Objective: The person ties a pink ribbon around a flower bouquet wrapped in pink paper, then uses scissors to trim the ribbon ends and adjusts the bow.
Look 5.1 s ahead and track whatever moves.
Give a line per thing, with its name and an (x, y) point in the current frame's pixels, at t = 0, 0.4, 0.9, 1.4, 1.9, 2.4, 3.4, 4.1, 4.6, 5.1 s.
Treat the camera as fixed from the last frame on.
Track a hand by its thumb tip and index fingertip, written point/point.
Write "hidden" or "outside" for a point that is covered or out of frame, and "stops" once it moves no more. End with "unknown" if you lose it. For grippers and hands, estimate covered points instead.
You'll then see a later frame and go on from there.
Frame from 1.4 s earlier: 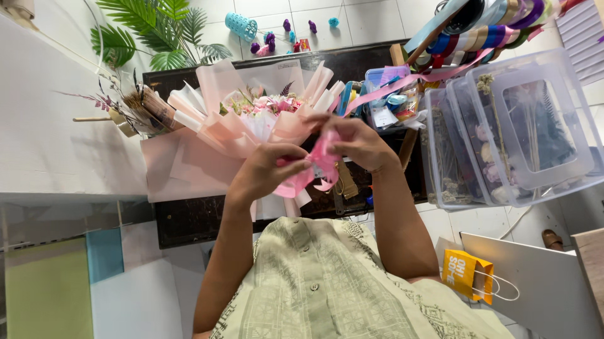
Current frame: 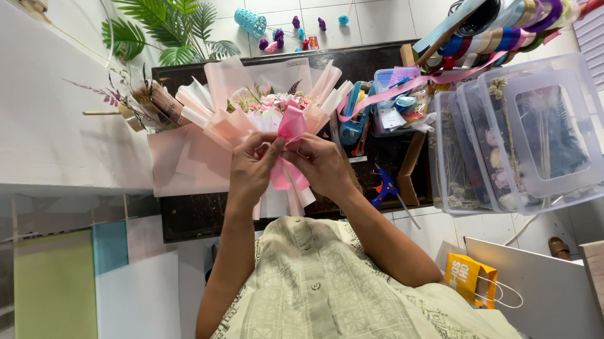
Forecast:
pink satin ribbon bow: (287, 143) (293, 154) (288, 154) (284, 148) (277, 146) (273, 151) (264, 158) (266, 147) (267, 151) (266, 155)
left hand: (285, 139)/(286, 137) (294, 150)/(293, 146) (292, 160)/(287, 148) (278, 150)/(273, 133) (278, 145)/(260, 125) (280, 146)/(268, 127) (262, 149)/(251, 136) (244, 143)/(239, 115) (241, 129)/(233, 120) (229, 144)/(243, 125)
right hand: (282, 151)/(280, 150) (281, 153)/(293, 158) (290, 161)/(287, 124) (294, 136)/(298, 129) (300, 154)/(301, 151) (291, 168)/(296, 174) (275, 167)/(280, 167) (287, 163)/(291, 169) (285, 166)/(290, 171) (296, 176)/(298, 179)

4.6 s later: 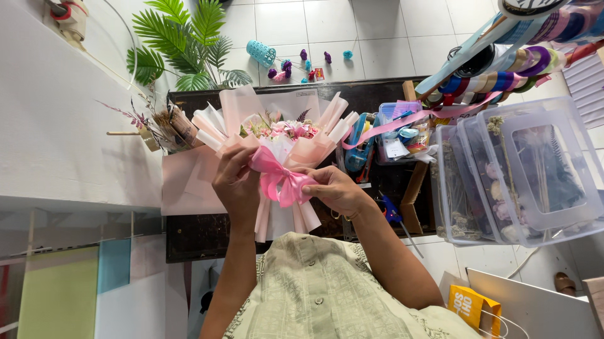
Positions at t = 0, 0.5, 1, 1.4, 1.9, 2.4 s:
pink satin ribbon bow: (284, 175) (284, 180) (294, 184) (286, 176) (275, 170) (274, 191)
left hand: (261, 154)/(255, 146) (249, 168)/(265, 151) (293, 182)/(278, 156) (284, 178)/(266, 154) (293, 213)/(285, 212) (264, 189)/(250, 182)
right hand: (301, 191)/(305, 195) (312, 200)/(313, 203) (317, 201)/(320, 198) (301, 178)/(305, 157) (282, 171)/(281, 168) (281, 184)/(280, 183)

